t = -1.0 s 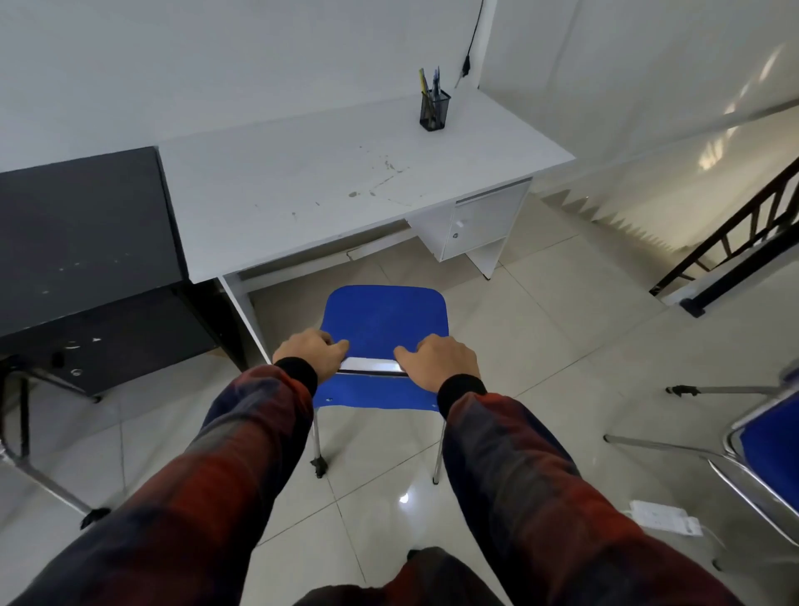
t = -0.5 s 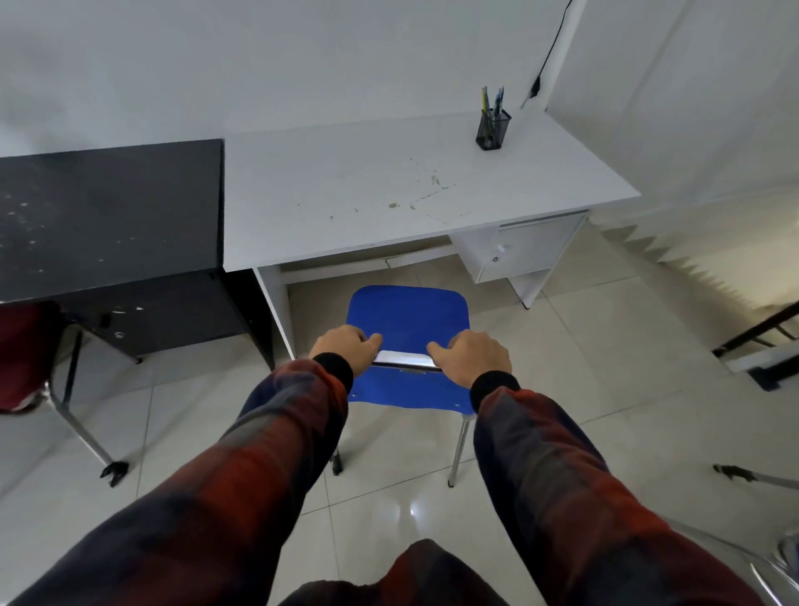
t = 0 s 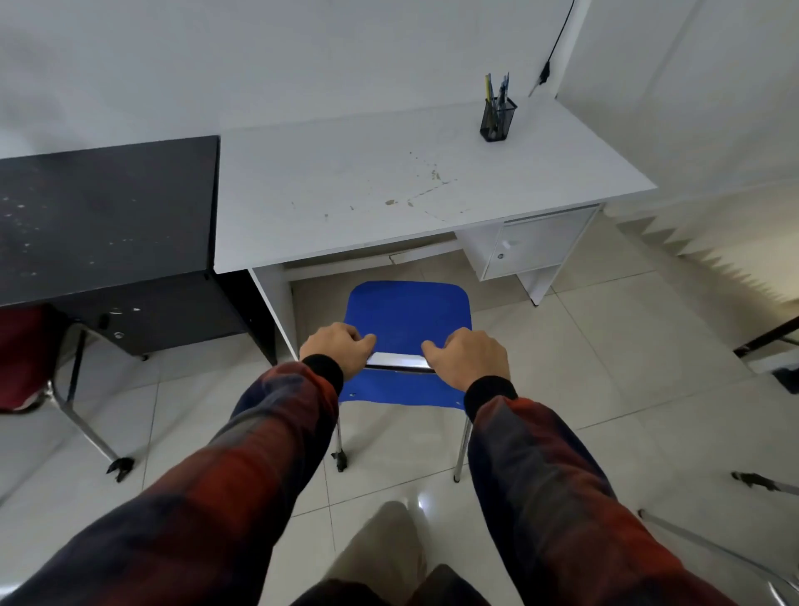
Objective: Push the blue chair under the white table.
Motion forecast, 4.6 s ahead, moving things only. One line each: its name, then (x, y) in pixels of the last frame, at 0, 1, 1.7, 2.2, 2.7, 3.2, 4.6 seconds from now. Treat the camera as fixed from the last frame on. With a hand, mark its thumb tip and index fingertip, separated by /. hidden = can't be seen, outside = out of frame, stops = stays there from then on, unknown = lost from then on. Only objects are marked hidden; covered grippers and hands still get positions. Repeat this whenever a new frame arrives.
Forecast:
blue chair with metal legs: (403, 350) (424, 292) (417, 293) (406, 293) (406, 282) (392, 266) (391, 254)
left hand: (368, 338)/(360, 360) (400, 284)/(393, 307) (377, 280)/(376, 303) (359, 275)/(358, 300) (366, 267)/(368, 289) (347, 250)/(349, 268) (362, 229)/(356, 245)
right hand: (430, 341)/(455, 364) (453, 280)/(475, 298) (434, 279)/(456, 301) (421, 281)/(443, 303) (428, 267)/(450, 284) (406, 249)/(430, 263) (425, 214)/(440, 230)

